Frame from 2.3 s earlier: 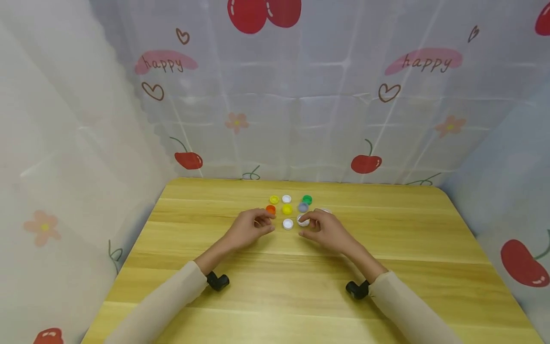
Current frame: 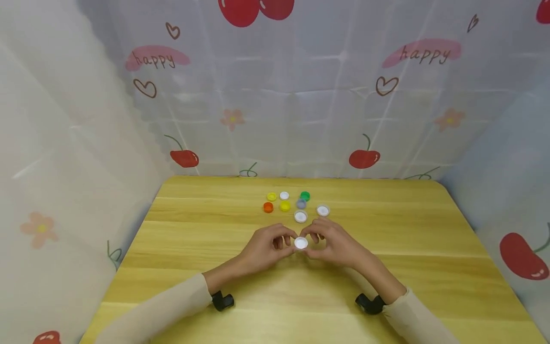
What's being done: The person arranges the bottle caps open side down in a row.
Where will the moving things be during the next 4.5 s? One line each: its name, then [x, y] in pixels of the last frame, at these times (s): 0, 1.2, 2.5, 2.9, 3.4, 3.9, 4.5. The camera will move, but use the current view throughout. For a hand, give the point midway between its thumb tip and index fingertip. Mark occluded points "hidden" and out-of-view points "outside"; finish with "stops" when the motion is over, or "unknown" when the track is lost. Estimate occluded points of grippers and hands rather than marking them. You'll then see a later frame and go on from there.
white bottle cap with printed logo: [301, 244] [295, 240] [301, 241] [299, 242] [275, 239] [253, 237] [251, 236]
left hand: [300, 245] [291, 242] [297, 244] [296, 245] [275, 242] [253, 238] [251, 239]
right hand: [305, 246] [303, 238] [306, 243] [303, 243] [279, 243] [256, 239] [255, 238]

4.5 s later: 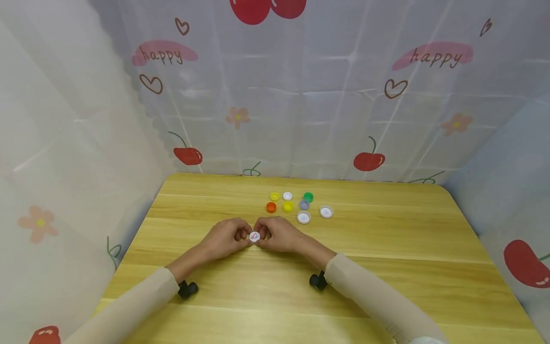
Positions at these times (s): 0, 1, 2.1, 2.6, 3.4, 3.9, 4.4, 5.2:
orange bottle cap: [272, 206] [272, 206] [272, 208] [280, 230] [293, 248] [291, 249] [292, 249] [297, 244]
left hand: [254, 239] [269, 207] [273, 210] [280, 232] [288, 246] [287, 248] [287, 251] [294, 246]
right hand: [258, 238] [278, 207] [275, 209] [285, 232] [298, 250] [296, 250] [300, 247] [301, 246]

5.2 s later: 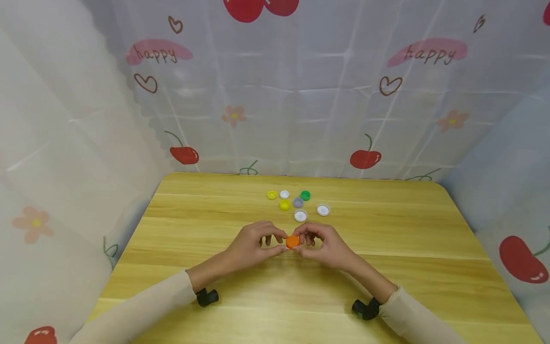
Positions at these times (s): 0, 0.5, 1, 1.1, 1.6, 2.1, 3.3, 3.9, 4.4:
orange bottle cap: [293, 242] [289, 242] [272, 235] [269, 235] stops
left hand: [290, 245] [288, 245] [271, 239] [269, 238] [266, 239] [266, 240] [267, 194] [272, 195] [273, 198]
right hand: [297, 244] [293, 245] [277, 239] [274, 238] [270, 239] [271, 239] [273, 194] stops

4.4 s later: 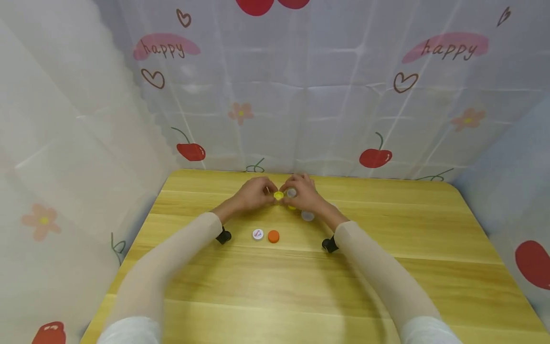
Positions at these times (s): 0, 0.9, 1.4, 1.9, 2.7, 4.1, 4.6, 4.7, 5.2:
yellow bottle cap with printed logo: [278, 195] [293, 234] [299, 242] [298, 246] [290, 230] [296, 231] [291, 234] [290, 235] [289, 239]
left hand: [280, 197] [293, 236] [296, 240] [294, 244] [286, 232] [293, 234] [289, 236] [289, 237] [289, 241]
right hand: [282, 197] [298, 236] [304, 244] [303, 247] [301, 232] [298, 234] [294, 237] [293, 238] [292, 242]

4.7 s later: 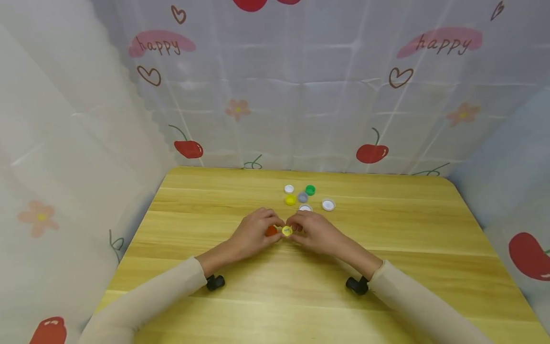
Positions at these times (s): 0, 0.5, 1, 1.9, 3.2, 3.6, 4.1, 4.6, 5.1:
plain yellow bottle cap: [290, 200] [290, 200] [290, 200] [290, 199] [295, 215] [298, 219] stops
left hand: [286, 232] [286, 236] [285, 232] [289, 198] [294, 217] stops
right hand: [291, 234] [289, 237] [293, 231] [295, 200] [300, 216] [303, 220] [302, 223] [302, 219] [305, 219]

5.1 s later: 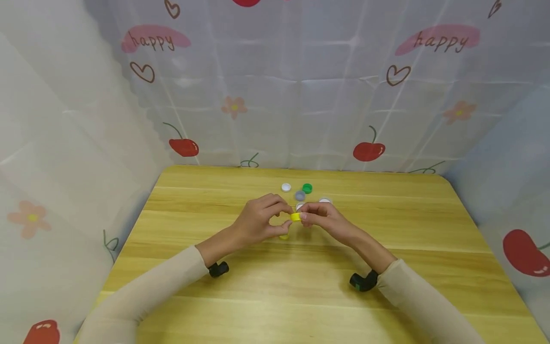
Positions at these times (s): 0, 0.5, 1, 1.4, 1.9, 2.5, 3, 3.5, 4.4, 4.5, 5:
plain yellow bottle cap: [296, 217] [296, 213] [297, 222] [300, 232] stops
small white bottle cap: [286, 187] [286, 187] [286, 187] [286, 187] [286, 187] [286, 187] [286, 187] [286, 187] [287, 191] [287, 193] [293, 220]
left hand: [293, 218] [294, 217] [296, 226] [299, 235] [300, 236] [298, 233] [283, 195] [284, 189] [289, 192] [289, 194] [293, 221]
right hand: [302, 217] [302, 216] [302, 225] [304, 235] [304, 236] [304, 235] [301, 204] [292, 190] [292, 193] [292, 195] [298, 222]

